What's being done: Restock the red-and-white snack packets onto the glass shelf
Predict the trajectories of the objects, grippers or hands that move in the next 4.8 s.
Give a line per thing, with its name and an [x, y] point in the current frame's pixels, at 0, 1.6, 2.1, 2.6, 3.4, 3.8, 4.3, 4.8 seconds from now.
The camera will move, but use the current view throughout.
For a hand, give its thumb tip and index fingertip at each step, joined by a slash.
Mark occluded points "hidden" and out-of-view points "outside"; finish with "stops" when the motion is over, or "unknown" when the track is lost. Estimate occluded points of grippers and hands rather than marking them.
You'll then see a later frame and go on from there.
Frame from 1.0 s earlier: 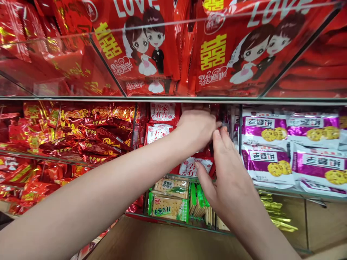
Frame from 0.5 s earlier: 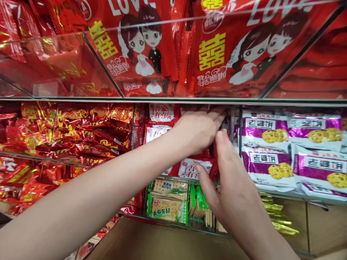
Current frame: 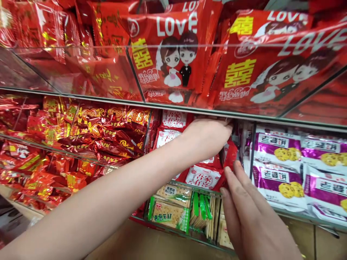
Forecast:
red-and-white snack packet: hidden hidden hidden [294, 189] [219, 161] [224, 159] [220, 161] [223, 158]
left hand: [224, 136]/[229, 133] outside unknown

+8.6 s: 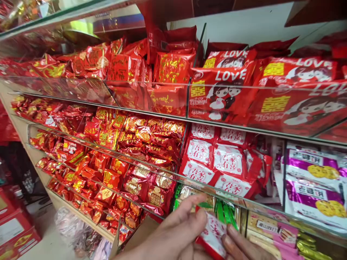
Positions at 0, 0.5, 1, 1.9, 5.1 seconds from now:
red-and-white snack packet: [213, 233] [214, 227] [205, 185] [197, 152] [198, 153]
left hand: [207, 225]/[210, 197] [216, 242]/[206, 191] [203, 213]/[213, 190] [215, 192]/[204, 161] [187, 236]/[203, 242]

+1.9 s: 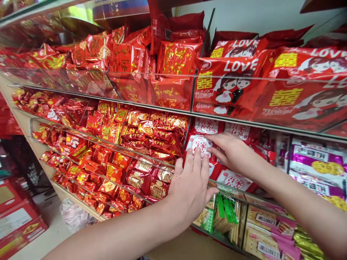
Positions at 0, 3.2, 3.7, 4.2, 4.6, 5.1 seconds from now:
red-and-white snack packet: hidden [197, 227] [237, 146] [217, 129] [205, 126] [206, 126]
red-and-white snack packet: hidden outside [197, 246] [198, 217] [196, 215] [208, 208]
left hand: [217, 187]/[207, 156] [190, 227]/[205, 233] [212, 204]/[213, 177] [217, 180]/[204, 156] [217, 180]/[204, 157] [225, 174]/[213, 146]
right hand: [210, 148]/[205, 139] [211, 239]/[205, 231] [238, 156]/[251, 140] [224, 129]/[225, 128] [212, 130]/[218, 124] [222, 119]/[217, 123]

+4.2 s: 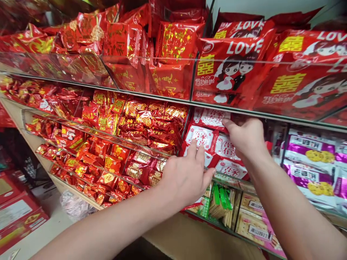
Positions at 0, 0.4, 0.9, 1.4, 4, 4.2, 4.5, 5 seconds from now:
red-and-white snack packet: [216, 118] [204, 116] stops
red-and-white snack packet: [194, 202] [193, 201] [204, 194] [205, 175] [240, 196] [263, 180] [220, 138] [200, 140]
left hand: [214, 168]/[202, 146] [214, 168]/[202, 147] [222, 162]/[211, 136] [222, 146]/[208, 127] [222, 195]/[227, 164] [209, 184]/[217, 168] [202, 176]/[207, 163] [205, 176]/[206, 155]
right hand: [223, 119]/[224, 119] [210, 121]/[216, 116] [221, 110]/[216, 114] [221, 112]/[218, 117] unknown

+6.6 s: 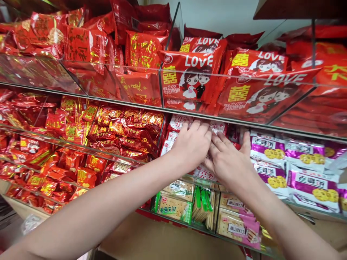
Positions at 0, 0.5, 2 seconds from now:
red-and-white snack packet: [214, 131] [213, 131] [206, 138]
left hand: [208, 140]/[209, 132] [202, 147]/[204, 132] [178, 136]/[185, 133]
right hand: [201, 154]/[206, 140] [210, 155]/[214, 144] [215, 144]/[213, 143]

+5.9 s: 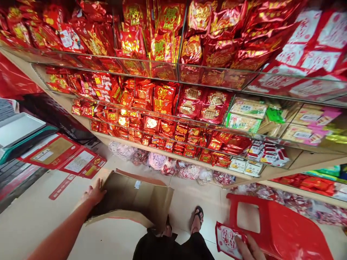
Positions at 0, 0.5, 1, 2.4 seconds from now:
red-and-white snack packet: hidden [264, 176] outside outside

